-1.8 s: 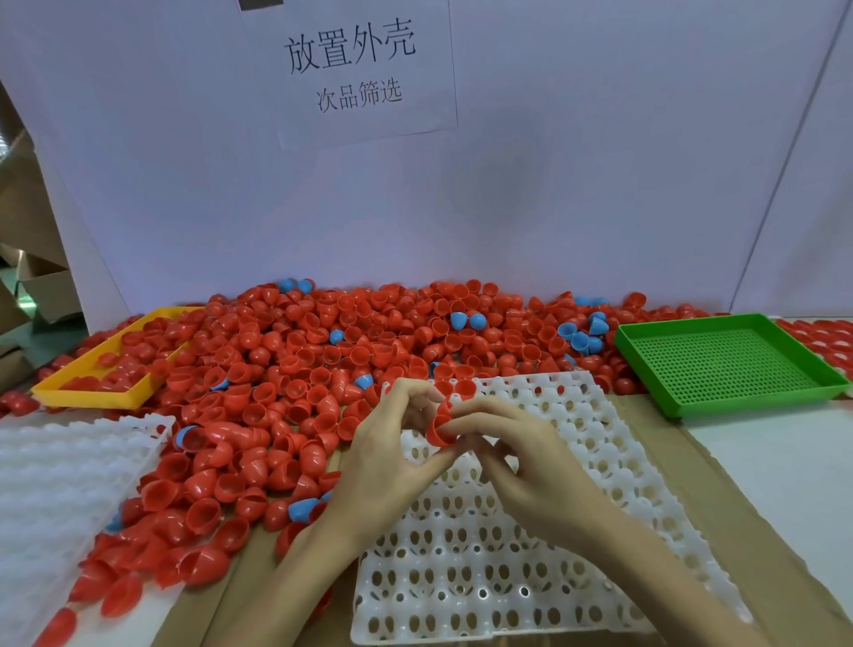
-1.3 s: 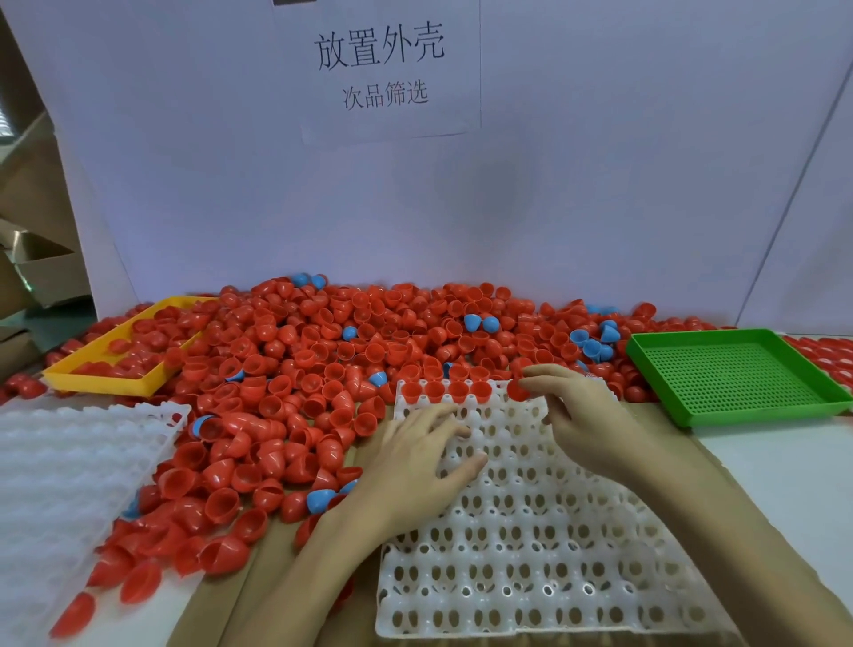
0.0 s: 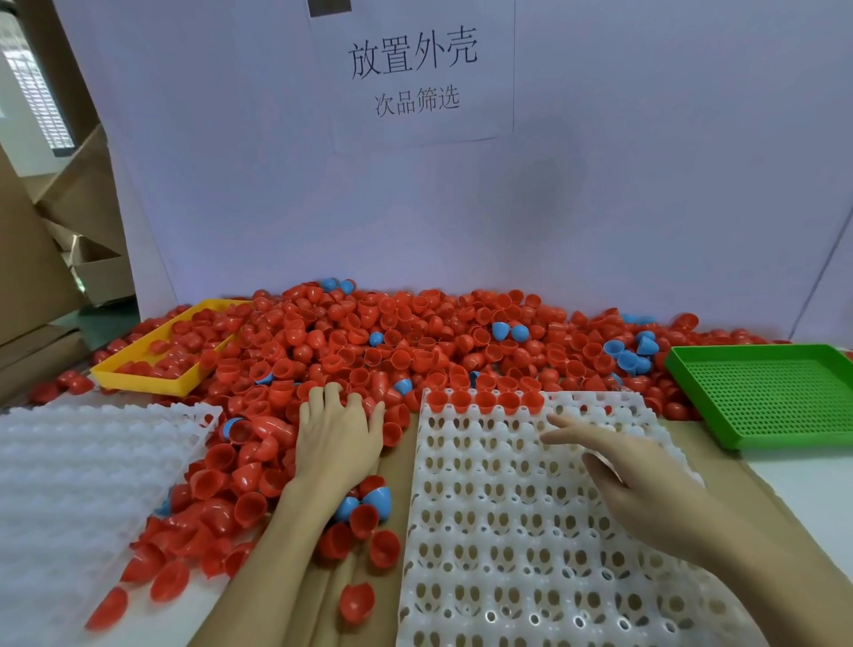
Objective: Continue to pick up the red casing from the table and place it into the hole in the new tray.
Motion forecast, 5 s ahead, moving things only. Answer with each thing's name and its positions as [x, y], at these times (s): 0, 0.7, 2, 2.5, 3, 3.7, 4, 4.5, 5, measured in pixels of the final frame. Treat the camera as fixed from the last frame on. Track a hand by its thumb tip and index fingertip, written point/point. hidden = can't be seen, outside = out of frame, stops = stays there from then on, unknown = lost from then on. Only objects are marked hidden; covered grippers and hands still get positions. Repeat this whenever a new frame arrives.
red plastic casing: hidden [489, 432] [479, 410] [503, 441] [466, 412] hidden hidden hidden hidden
red plastic casing: hidden hidden hidden hidden hidden hidden hidden [483, 434] [513, 430]
left hand: [374, 401]/[354, 402] [502, 450]/[496, 438] [474, 406]/[497, 416] [489, 425]/[511, 470] [450, 400]/[478, 417] [385, 392]/[371, 382] [370, 386]/[377, 385] [507, 444]/[504, 402] [509, 438]/[499, 394]
right hand: [584, 455]/[537, 439] [518, 462]/[512, 395] [538, 434]/[526, 401] [516, 457]/[513, 430] [533, 443]/[513, 421] [538, 447]/[512, 435] [540, 447]/[512, 440] [519, 448]/[514, 404] [530, 442]/[526, 410]

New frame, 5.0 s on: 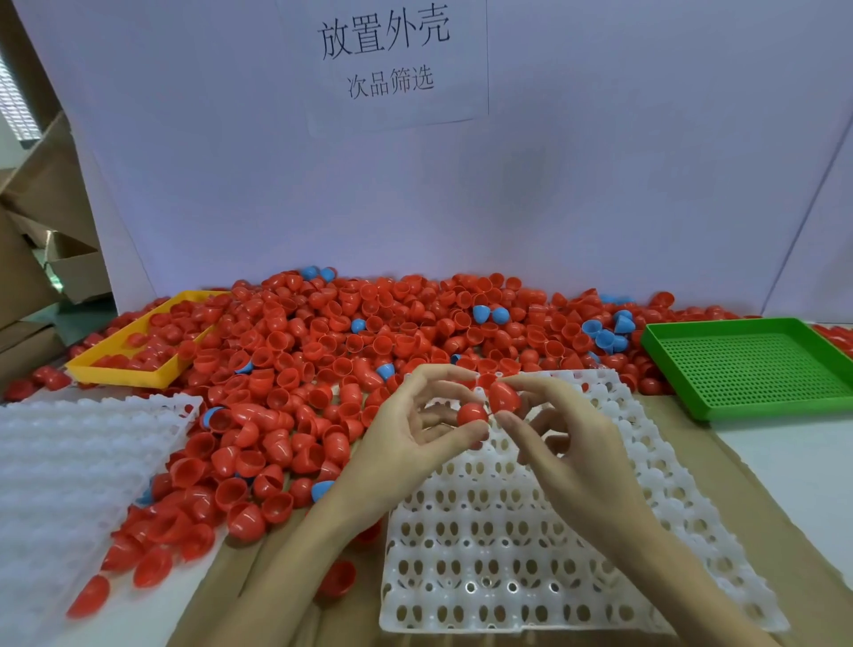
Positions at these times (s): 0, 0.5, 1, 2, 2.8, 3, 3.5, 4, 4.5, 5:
red plastic casing: [488, 407] [485, 403] [485, 408] [534, 393] [534, 376] stops
red plastic casing: hidden hidden hidden hidden hidden hidden hidden [427, 364] [508, 404] [489, 403]
left hand: [482, 415]/[474, 373] [468, 403]/[471, 377] [473, 400]/[473, 388] [491, 446]/[486, 412] [459, 411]/[463, 391] [405, 378]/[391, 358] [388, 362]/[372, 340] [425, 371]/[412, 354] [496, 416]/[488, 386] [479, 402]/[491, 365]
right hand: [502, 417]/[499, 387] [500, 414]/[500, 380] [493, 434]/[482, 402] [539, 392]/[523, 378] [562, 395]/[545, 389] [565, 401]/[548, 391] [567, 403]/[550, 396] [565, 402]/[547, 384] [501, 429]/[493, 403] [517, 398]/[490, 382]

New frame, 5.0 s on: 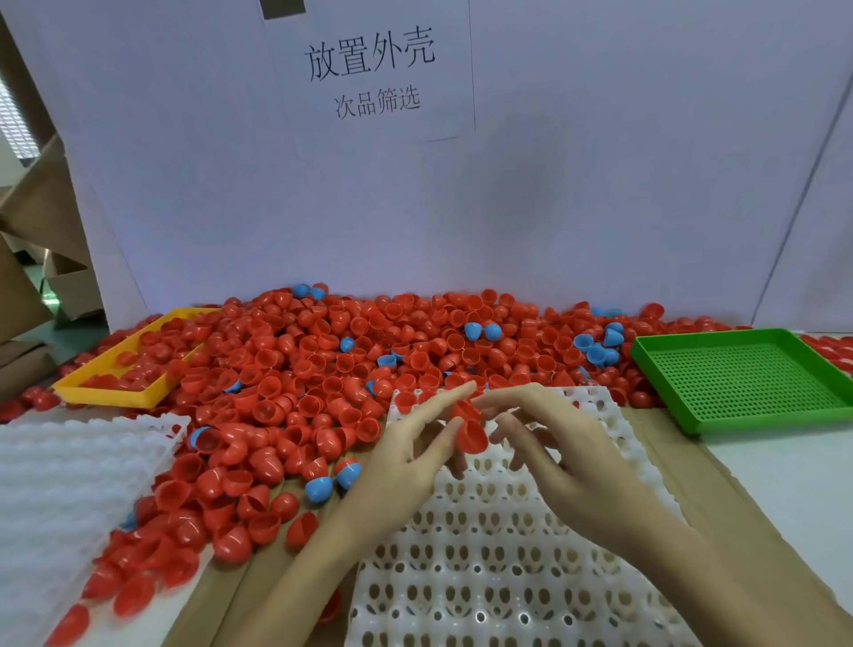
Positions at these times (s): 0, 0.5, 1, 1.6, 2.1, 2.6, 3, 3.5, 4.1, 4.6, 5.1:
red plastic casing: [468, 426] [464, 405] [496, 431] [542, 393] stops
red plastic casing: hidden hidden hidden hidden hidden hidden hidden [435, 420] [498, 470] [410, 390] [480, 436]
left hand: [464, 421]/[477, 383] [468, 414]/[479, 408] [484, 436]/[487, 413] [489, 462]/[501, 463] [405, 404]/[412, 400] [377, 428]/[378, 396] [370, 423]/[381, 419] [445, 424]/[450, 400] [491, 465]/[503, 437] [402, 383]/[357, 356] [462, 408]/[478, 413]
right hand: [501, 417]/[474, 401] [484, 435]/[483, 436] [504, 438]/[494, 425] [558, 387]/[544, 376] [586, 413]/[544, 390] [594, 422]/[551, 404] [582, 424]/[543, 412] [545, 440]/[525, 393] [494, 463]/[491, 429] [493, 462]/[483, 421] [491, 453]/[482, 417]

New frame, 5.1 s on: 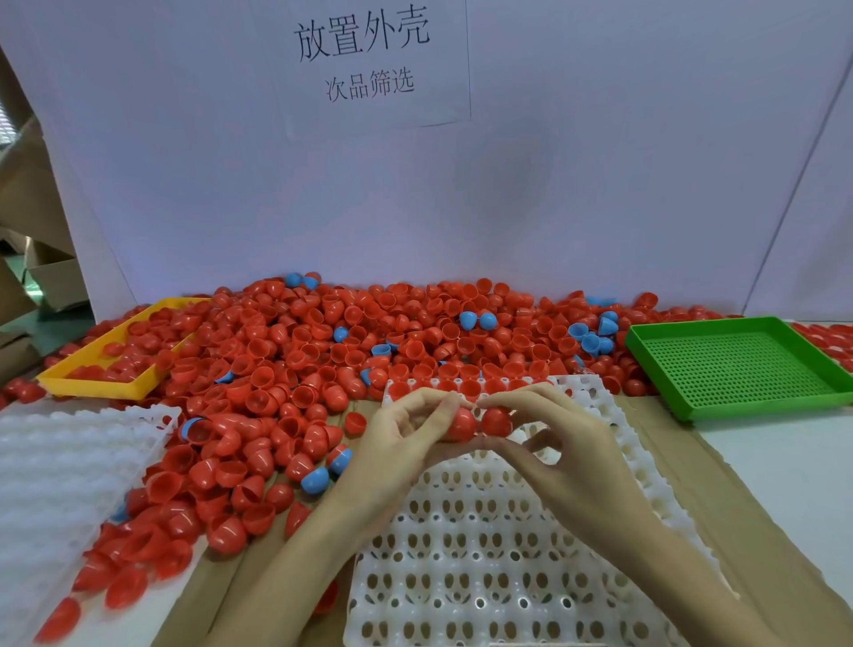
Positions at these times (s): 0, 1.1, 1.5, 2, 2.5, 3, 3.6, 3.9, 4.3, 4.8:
red plastic casing: [477, 424] [480, 434] [495, 426] [485, 429] [544, 397] [565, 381] hidden hidden hidden hidden
left hand: [459, 395]/[475, 401] [508, 470]/[468, 436] [508, 476]/[493, 422] [498, 452]/[501, 426] [480, 427]/[488, 412] [378, 388]/[379, 390] [372, 387]/[355, 357] [373, 384]/[358, 364] [381, 370]/[387, 346] [412, 331]/[415, 327]
right hand: [487, 441]/[479, 405] [506, 428]/[500, 419] [508, 427]/[504, 422] [507, 428]/[486, 415] [548, 401]/[525, 387] [575, 377]/[562, 368] [559, 399]/[552, 363] stops

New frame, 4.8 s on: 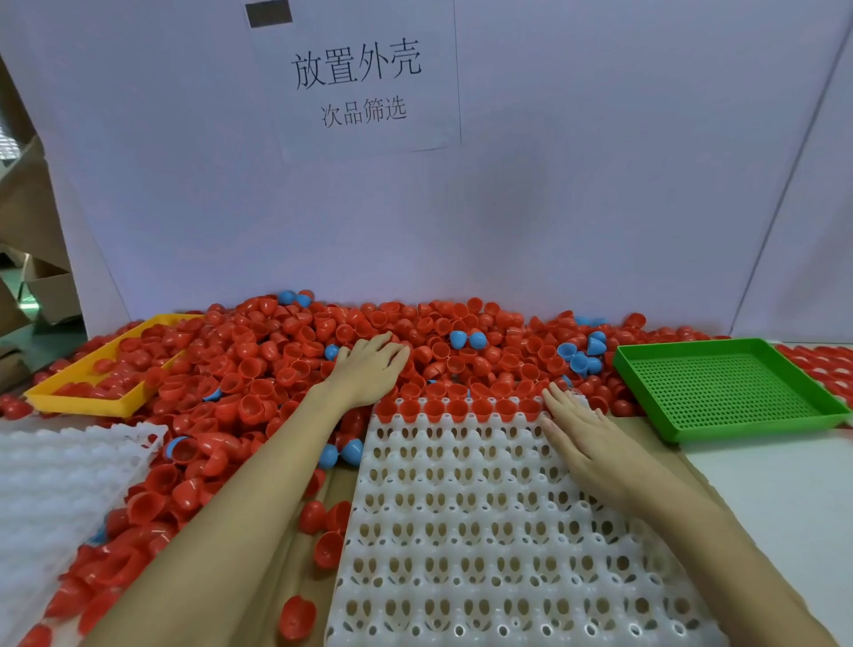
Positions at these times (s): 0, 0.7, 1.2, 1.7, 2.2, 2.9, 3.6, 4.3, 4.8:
red plastic casing: hidden [355, 355] [353, 377] [421, 438] [459, 440] [453, 444] [498, 436] [574, 400] hidden
left hand: [401, 350]/[405, 346] [379, 365]/[354, 359] [381, 375]/[376, 377] [427, 437]/[429, 422] [453, 451]/[444, 398] [445, 445]/[447, 412] [446, 454]/[452, 421] [443, 472]/[451, 443] [433, 446]/[445, 428]
right hand: [542, 422]/[544, 384] [538, 425]/[541, 385] [537, 428]/[542, 385] [530, 432]/[538, 365] [472, 464]/[467, 429] [477, 447]/[452, 423] [502, 444]/[484, 427] [580, 401]/[568, 386] [568, 408]/[560, 390]

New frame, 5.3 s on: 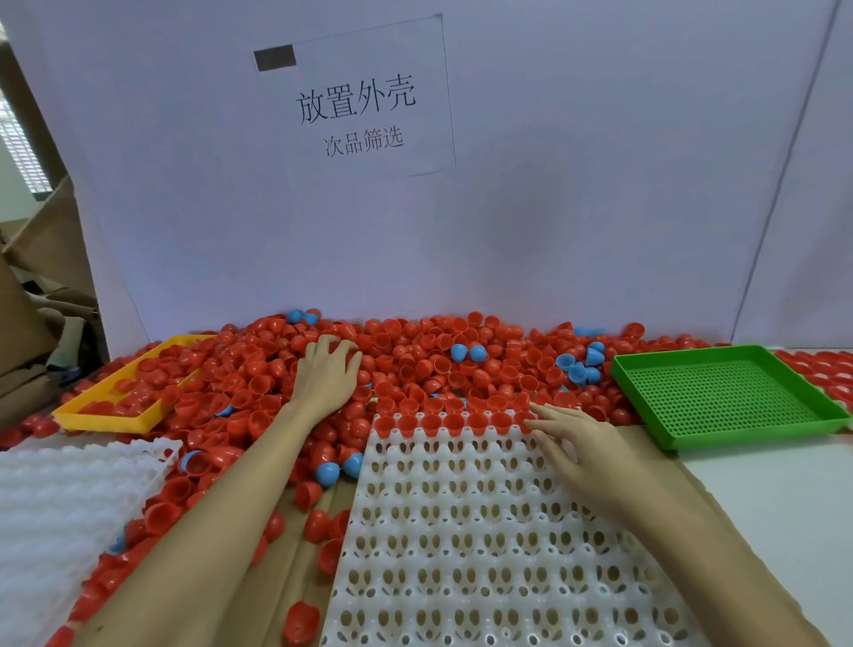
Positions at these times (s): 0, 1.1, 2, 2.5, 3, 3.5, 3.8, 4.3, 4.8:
red plastic casing: hidden [414, 378] [451, 455] [398, 444] [379, 451] stops
blue plastic casing: [331, 396] [331, 396] [331, 396] [331, 396] [331, 396] [331, 396] [331, 396] [347, 385] [358, 377]
left hand: [356, 355]/[354, 348] [416, 398]/[422, 387] [438, 469]/[433, 442] [395, 449]/[403, 435] [376, 449]/[384, 435] [379, 453]/[389, 447] [347, 385]/[352, 375] [360, 390]/[346, 357] [375, 383]/[356, 343]
right hand: [534, 432]/[521, 413] [511, 433]/[493, 405] [470, 475]/[463, 444] [456, 482]/[443, 447] [475, 463]/[459, 440] [477, 476]/[458, 471] [474, 479]/[455, 477] [478, 477]/[460, 474] [478, 473]/[458, 467]

